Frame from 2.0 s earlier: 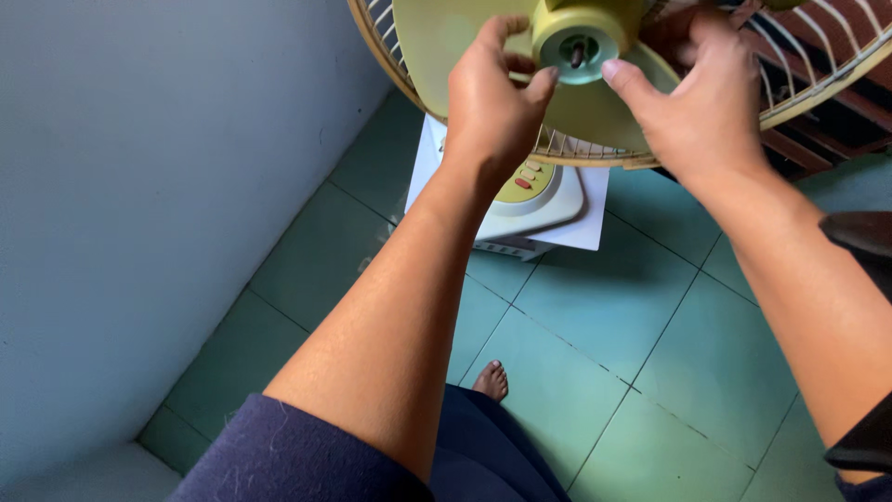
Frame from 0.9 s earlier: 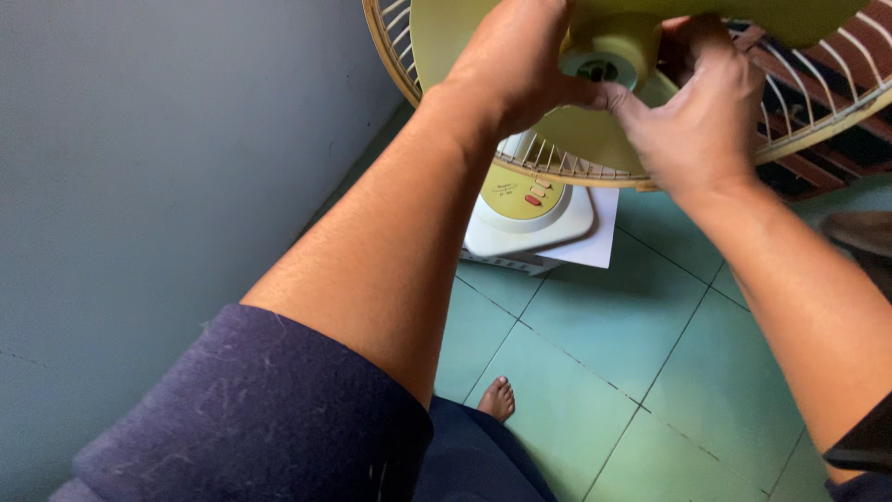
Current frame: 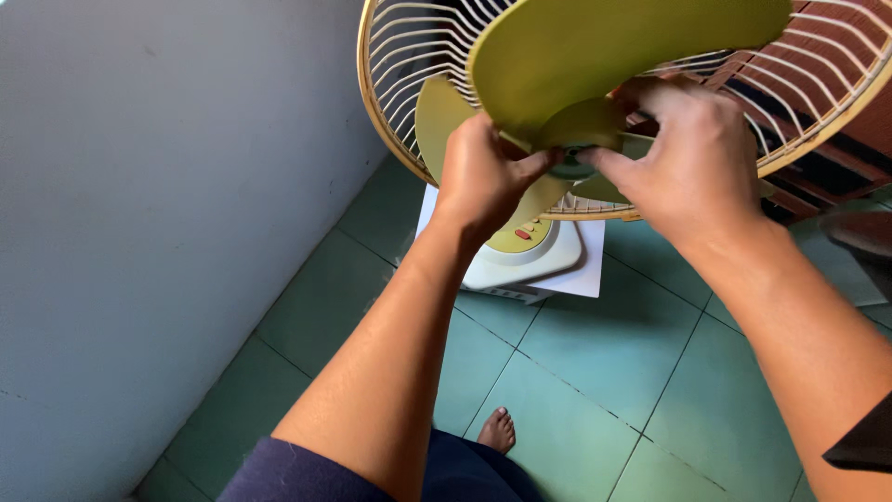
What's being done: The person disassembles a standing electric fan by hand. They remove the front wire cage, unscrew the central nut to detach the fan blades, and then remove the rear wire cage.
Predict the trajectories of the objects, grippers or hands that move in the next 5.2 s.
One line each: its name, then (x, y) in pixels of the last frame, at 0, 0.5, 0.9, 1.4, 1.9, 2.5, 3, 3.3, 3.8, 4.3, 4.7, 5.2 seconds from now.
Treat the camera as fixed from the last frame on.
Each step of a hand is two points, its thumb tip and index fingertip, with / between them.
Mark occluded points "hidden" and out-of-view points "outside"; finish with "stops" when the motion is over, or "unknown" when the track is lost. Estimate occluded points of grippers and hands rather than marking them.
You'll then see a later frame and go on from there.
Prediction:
yellow-green three-blade fan propeller: (574, 151) (565, 148) (547, 187) (524, 273) (412, 289) outside outside outside outside outside outside outside
left hand: (556, 154)/(546, 123) (502, 116)/(489, 108) (461, 128)/(441, 108) (275, 288)/(302, 278) (161, 355)/(199, 336) outside outside outside outside outside outside outside
right hand: (589, 150)/(614, 94) (579, 155)/(591, 94) (563, 184)/(584, 135) (548, 265)/(548, 250) (523, 203)/(504, 245) outside outside outside outside outside outside outside

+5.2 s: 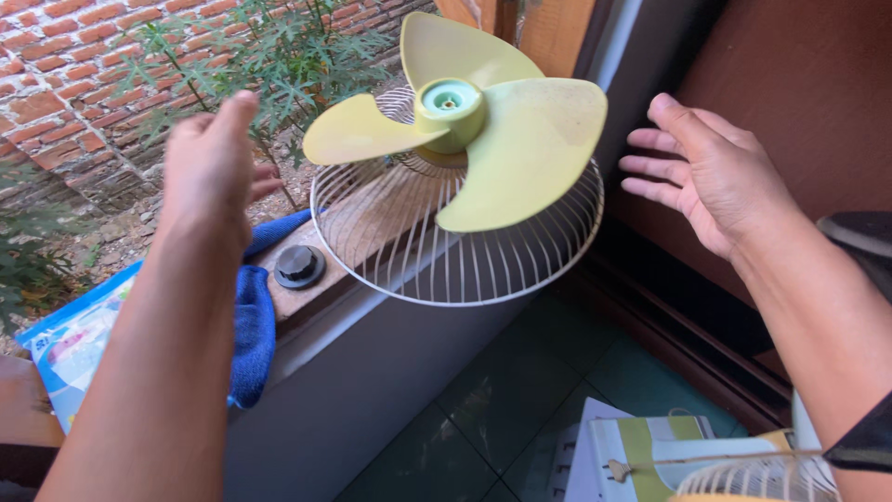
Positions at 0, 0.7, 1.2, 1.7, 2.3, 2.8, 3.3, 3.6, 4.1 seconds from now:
yellow plastic ring nut: outside outside outside outside outside (885, 481) (887, 489) (873, 497) outside
wire fan cage with yellow rim: (760, 478) (760, 478) (760, 478) (760, 478) (760, 478) (760, 478) (760, 478) outside outside
left hand: (247, 94)/(226, 111) outside outside outside/(832, 479) (874, 444)/(819, 436) outside/(855, 486) outside/(874, 476) outside outside
right hand: (666, 104)/(654, 109) outside outside outside/(857, 484) outside/(857, 488) outside/(865, 462) outside/(845, 473) outside/(864, 483) (880, 500)/outside

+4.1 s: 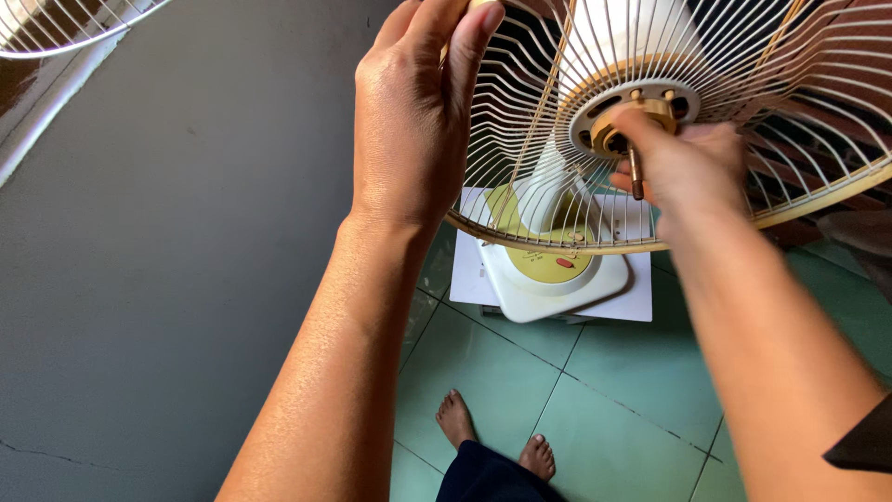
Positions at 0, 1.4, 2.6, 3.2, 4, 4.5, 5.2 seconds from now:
yellow plastic ring nut: (630, 127) (634, 121) (651, 125) (650, 108) (657, 108) (662, 104) (663, 88)
wire fan cage with yellow rim: (637, 109) (631, 105) (699, 76) (655, 74) stops
left hand: (488, 12)/outside (485, 7)/outside (514, 5)/outside (627, 132)/(611, 137) (608, 114)/(591, 109) (602, 123)/(601, 126) (634, 98)/(613, 79)
right hand: (620, 114)/(647, 127) (605, 120)/(679, 120) (649, 117)/(651, 138) (656, 123)/(679, 116) (703, 147)/(704, 107) (716, 139)/(705, 93) (696, 123)/(691, 84)

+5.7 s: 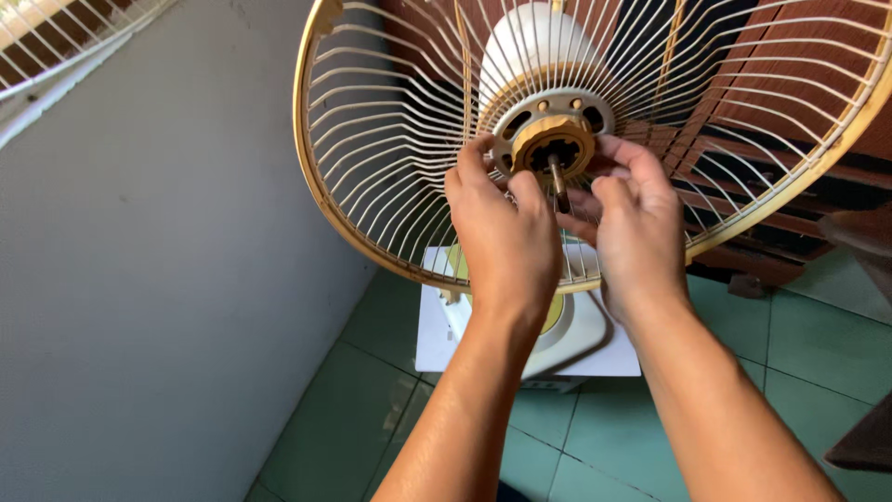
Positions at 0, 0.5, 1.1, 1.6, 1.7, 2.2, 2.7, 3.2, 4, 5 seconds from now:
yellow plastic ring nut: (553, 146) (569, 165) (585, 199) (560, 259) (542, 268) (395, 290) outside outside hidden hidden
left hand: (514, 175)/(494, 148) (529, 162)/(520, 138) (552, 221)/(551, 214) (531, 260)/(533, 247) (516, 257)/(526, 244) (319, 297)/(334, 271) outside outside outside (514, 169)/(501, 168)
right hand: (604, 175)/(599, 134) (617, 159)/(602, 130) (634, 200)/(598, 196) (603, 263)/(580, 243) (581, 273)/(563, 250) (561, 273)/(517, 261) (230, 203)/(217, 221) (175, 194)/(172, 217) (335, 203)/(324, 220) (609, 186)/(606, 174)

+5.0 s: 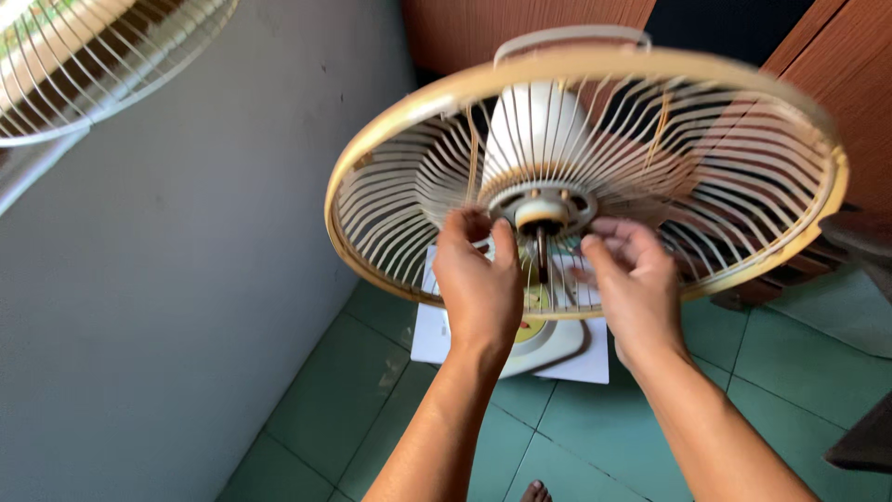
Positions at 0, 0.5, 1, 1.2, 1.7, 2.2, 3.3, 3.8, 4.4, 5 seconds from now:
wire fan cage with yellow rim: (557, 198) (551, 199) (538, 206) (536, 220) (535, 272) (442, 396) (331, 441) (235, 435) (153, 413) (150, 103)
left hand: (502, 221)/(492, 216) (365, 237)/(295, 205) (330, 212)/(344, 216) (329, 223)/(344, 224) (287, 271)/(303, 271) (78, 390)/(129, 384) outside outside outside outside
right hand: (590, 240)/(589, 227) (755, 230)/(770, 191) (761, 199)/(752, 177) (766, 216)/(755, 194) (812, 249)/(786, 227) (765, 253)/(730, 263) (591, 279)/(573, 289) (442, 430)/(444, 342) (409, 403)/(420, 321) (369, 193)/(357, 139)

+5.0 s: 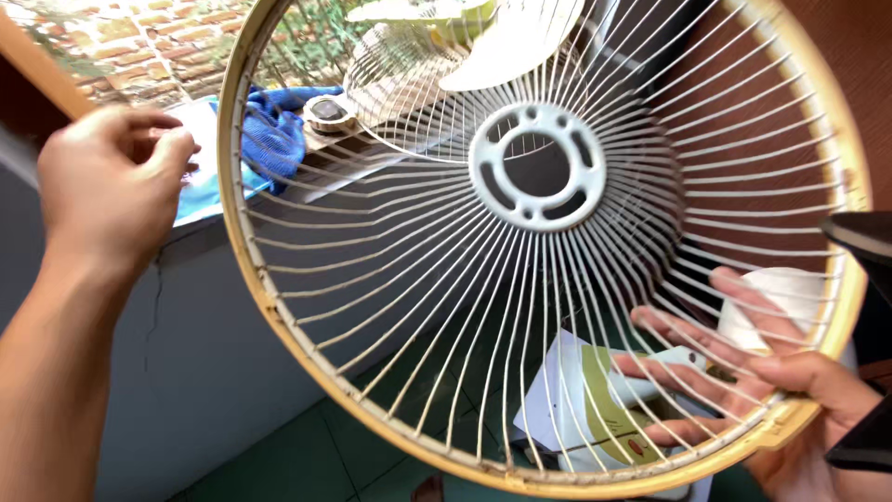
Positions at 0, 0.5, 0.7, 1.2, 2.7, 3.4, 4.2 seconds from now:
wire fan cage with yellow rim: (537, 167) (540, 147) (550, 148) (534, 157) (553, 261) (425, 425) (445, 388)
blue cloth: (275, 132) (275, 132) (299, 114) (305, 130) (305, 130) (305, 130) hidden
crumpled white wipe: hidden hidden hidden hidden (316, 379) (348, 443) outside
left hand: (182, 124)/(190, 126) (254, 125)/(232, 112) (237, 108)/(237, 106) (251, 163)/(233, 142) (312, 332)/(360, 349) (322, 486)/outside (381, 373)/(369, 400)
right hand: (760, 361)/(715, 282) (730, 326)/(712, 252) (733, 279)/(673, 265) (719, 313)/(681, 253) (876, 363)/(791, 326) outside outside

